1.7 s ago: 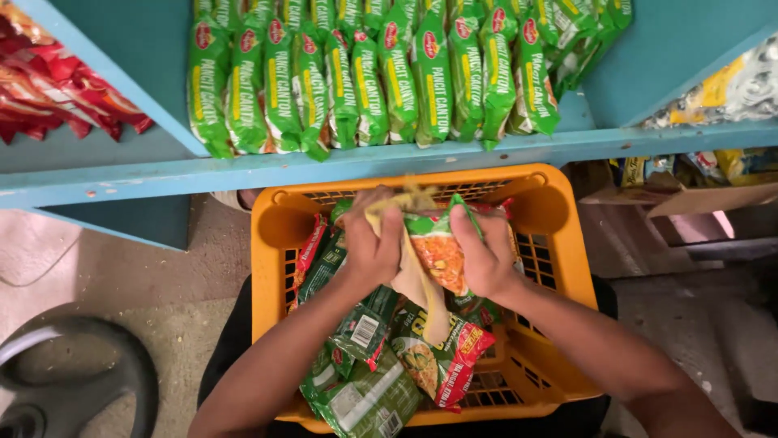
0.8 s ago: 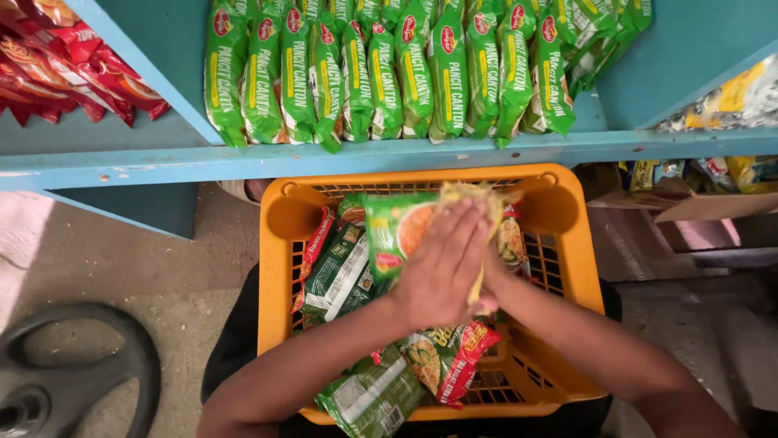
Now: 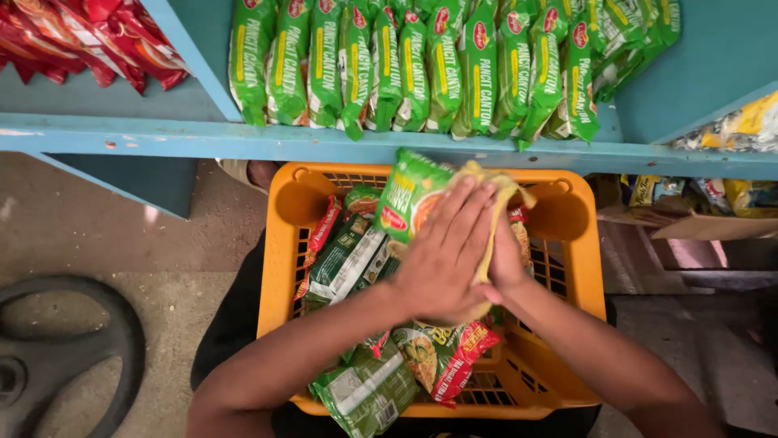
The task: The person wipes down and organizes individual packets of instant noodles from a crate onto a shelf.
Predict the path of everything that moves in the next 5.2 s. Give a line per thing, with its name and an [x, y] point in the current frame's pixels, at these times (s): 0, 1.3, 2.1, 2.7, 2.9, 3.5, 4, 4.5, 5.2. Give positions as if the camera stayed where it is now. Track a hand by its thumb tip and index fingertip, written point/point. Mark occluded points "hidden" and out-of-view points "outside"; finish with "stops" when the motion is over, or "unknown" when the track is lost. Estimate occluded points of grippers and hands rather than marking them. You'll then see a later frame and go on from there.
yellow cleaning cloth: [492, 213] [488, 211] [399, 265] [385, 295] [400, 268] [433, 265] [406, 306] [449, 319] [630, 220]
green Pancit Canton noodle packet: [419, 201] [393, 220] [441, 238] [411, 236] [412, 223] [440, 239] [439, 265] [447, 231] [419, 274]
left hand: [504, 285]/[483, 194] [516, 265]/[480, 198] [375, 200]/[363, 189] [368, 210]/[361, 216] [406, 235]/[392, 236] [438, 290]/[406, 239] [392, 213]/[405, 216] [458, 311]/[455, 289] [488, 250]/[472, 174]
right hand: [506, 207]/[468, 183] [495, 233]/[464, 178] [498, 210]/[431, 192] [460, 192]/[439, 202] [452, 217]/[435, 218] [486, 224]/[431, 215] [485, 236]/[458, 240] [531, 211]/[493, 199] [451, 225]/[422, 226]

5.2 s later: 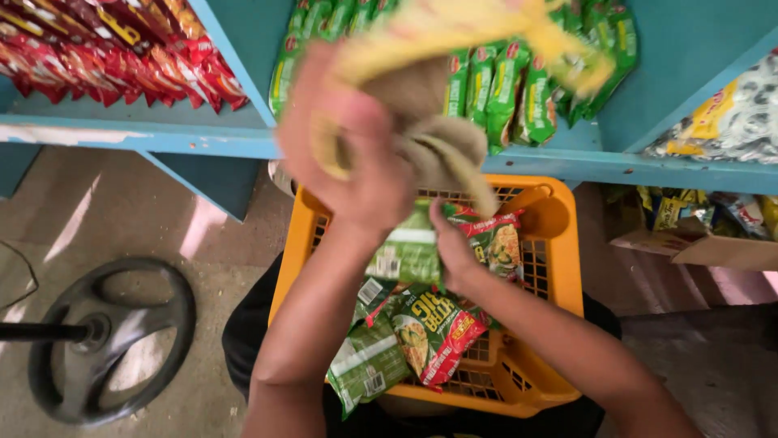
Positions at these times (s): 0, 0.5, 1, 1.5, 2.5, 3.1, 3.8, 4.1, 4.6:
yellow cleaning cloth: [425, 103] [455, 197] [434, 182] [408, 198] [417, 171] [441, 225] [398, 218] [409, 226] [431, 211]
green Pancit Canton noodle packet: [411, 247] [401, 195] [462, 216] [430, 236] [435, 236] [446, 215] [438, 233] [442, 220] [427, 183]
left hand: [313, 88]/[350, 88] [458, 227]/[429, 195] [437, 204]/[412, 168] [404, 188]/[398, 185] [407, 178]/[398, 152] [438, 209]/[438, 184] [378, 209]/[390, 206] [402, 209]/[407, 202] [440, 240]/[417, 207]
right hand: [437, 204]/[417, 208] [467, 215]/[450, 214] [485, 191]/[474, 197] [453, 213]/[443, 213] [449, 215]/[439, 234] [448, 211]/[436, 204] [456, 210]/[433, 218] [479, 195]/[462, 214] [482, 199]/[454, 192]

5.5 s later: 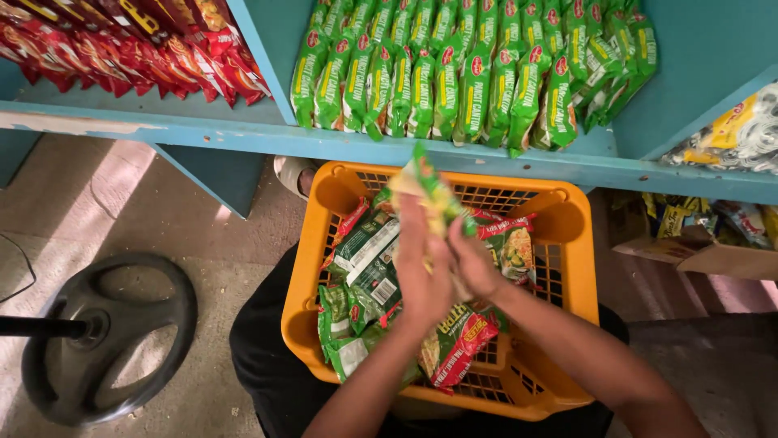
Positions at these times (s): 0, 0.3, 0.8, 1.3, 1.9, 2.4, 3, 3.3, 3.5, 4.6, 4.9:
yellow cleaning cloth: [425, 219] [392, 214] [442, 222] [411, 234] [455, 248] [416, 219] [455, 225] [406, 239] [401, 247] stops
green Pancit Canton noodle packet: [438, 201] [412, 232] [456, 204] [454, 208] [426, 215] [441, 249] [460, 226] [457, 242] [450, 243] [453, 227] [451, 226]
left hand: [437, 232]/[413, 195] [374, 184]/[388, 184] [456, 235]/[422, 203] [405, 200]/[412, 200] [449, 254]/[442, 232] [404, 196]/[390, 176] [454, 237]/[435, 194] [400, 209]/[411, 210] [398, 226]/[414, 222] [392, 223]/[405, 216] [391, 223]/[404, 214]
right hand: [462, 216]/[430, 215] [433, 249]/[409, 227] [494, 200]/[462, 190] [503, 189]/[476, 184] [475, 212]/[430, 224] [460, 228]/[433, 241] [456, 237]/[467, 227] [486, 214]/[466, 224] [480, 211]/[466, 224] [459, 223]/[457, 215] [457, 224]/[453, 214]

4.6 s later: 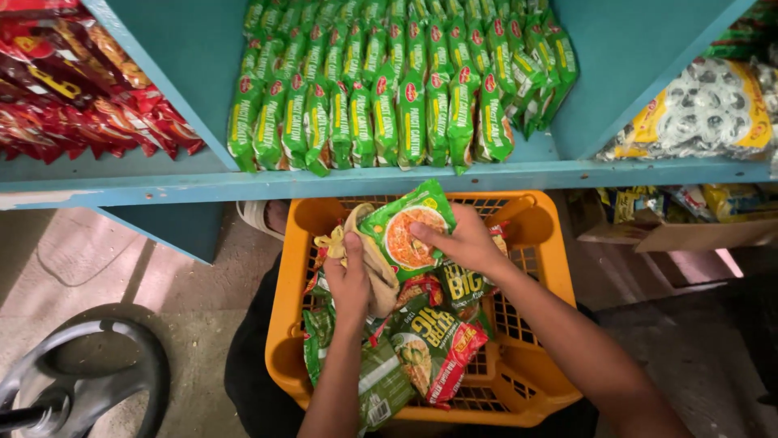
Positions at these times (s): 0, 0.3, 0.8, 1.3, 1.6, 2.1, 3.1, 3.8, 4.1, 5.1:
yellow cleaning cloth: [365, 258] [367, 259] [369, 260] [377, 207] [375, 200] [388, 214] [459, 225] [411, 235] [364, 257] [377, 245]
green Pancit Canton noodle packet: [410, 232] [407, 232] [409, 231] [409, 259] [413, 233] [419, 221] [434, 188] [441, 221] [451, 211] [427, 231]
left hand: [352, 237]/[364, 228] [351, 237]/[363, 227] [353, 237]/[363, 228] [371, 212]/[361, 198] [380, 213]/[357, 195] [375, 188]/[386, 183] [469, 247]/[442, 202] [407, 213]/[396, 205] [350, 228]/[364, 224] [372, 205]/[375, 195]
right hand: [414, 228]/[412, 221] [412, 229]/[408, 221] [412, 230]/[410, 222] [427, 219]/[395, 218] [424, 216]/[395, 221] [452, 213]/[429, 235] [482, 197]/[469, 192] [479, 189]/[464, 194] [496, 180]/[469, 179] [443, 260]/[427, 214]

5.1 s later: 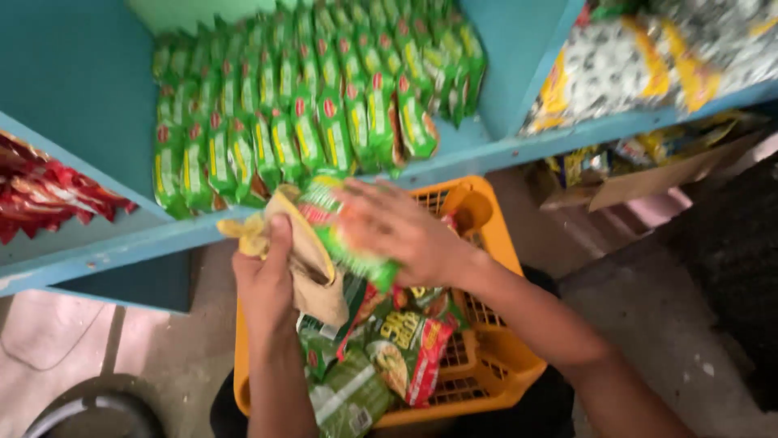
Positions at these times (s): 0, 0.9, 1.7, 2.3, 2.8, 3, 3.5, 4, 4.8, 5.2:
yellow cleaning cloth: [301, 255] [432, 124] [421, 122] [241, 125] [245, 162] [247, 338] [261, 430] [378, 312] [406, 303] [419, 298]
green Pancit Canton noodle packet: [346, 231] [446, 83] [421, 105] [396, 128] stops
green Pancit Canton noodle packet: [349, 398] [349, 398] [349, 398] [349, 398] [349, 398] [349, 398] [318, 377] [406, 281] [390, 283] [424, 275]
left hand: [286, 217]/[289, 206] [420, 117]/[423, 107] [444, 100]/[434, 96] [280, 99]/[259, 67] [230, 142]/[220, 133] [244, 319]/[229, 294] [242, 400]/[241, 385] [424, 356]/[387, 299] [415, 330]/[399, 286] [431, 326]/[405, 278]
right hand: [371, 256]/[336, 215] [448, 144]/[457, 64] [450, 130]/[453, 78] [308, 115]/[312, 63] [341, 177]/[338, 139] [395, 323]/[394, 315] [349, 396]/[324, 360] [432, 282]/[391, 277] [434, 294]/[408, 290] [457, 283]/[424, 273]

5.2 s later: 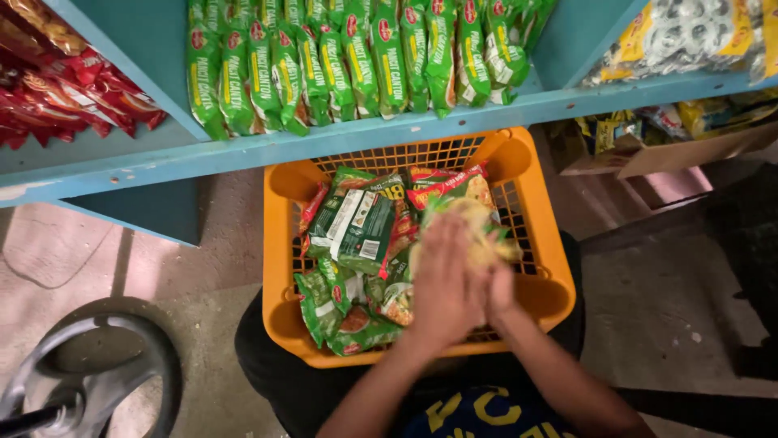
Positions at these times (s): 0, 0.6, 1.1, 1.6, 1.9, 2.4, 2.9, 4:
yellow cleaning cloth: [472, 241] [438, 232] [420, 256] [402, 227] [447, 238] [425, 228] [429, 240] [429, 262]
green Pancit Canton noodle packet: [459, 225] [458, 262] [447, 267] [445, 263] [433, 227] [446, 266] [429, 226] [431, 235]
left hand: [481, 269]/[458, 220] [437, 243]/[420, 204] [411, 222]/[413, 193] [418, 255]/[399, 232] [457, 267]/[436, 228] [436, 252]/[426, 220] [455, 287]/[429, 246] [435, 307]/[440, 260]
right hand: [492, 236]/[457, 224] [479, 229]/[439, 223] [474, 235]/[434, 229] [480, 234]/[442, 234] [471, 238]/[450, 236] [462, 239]/[439, 236] [463, 218]/[429, 225] [458, 229]/[441, 228]

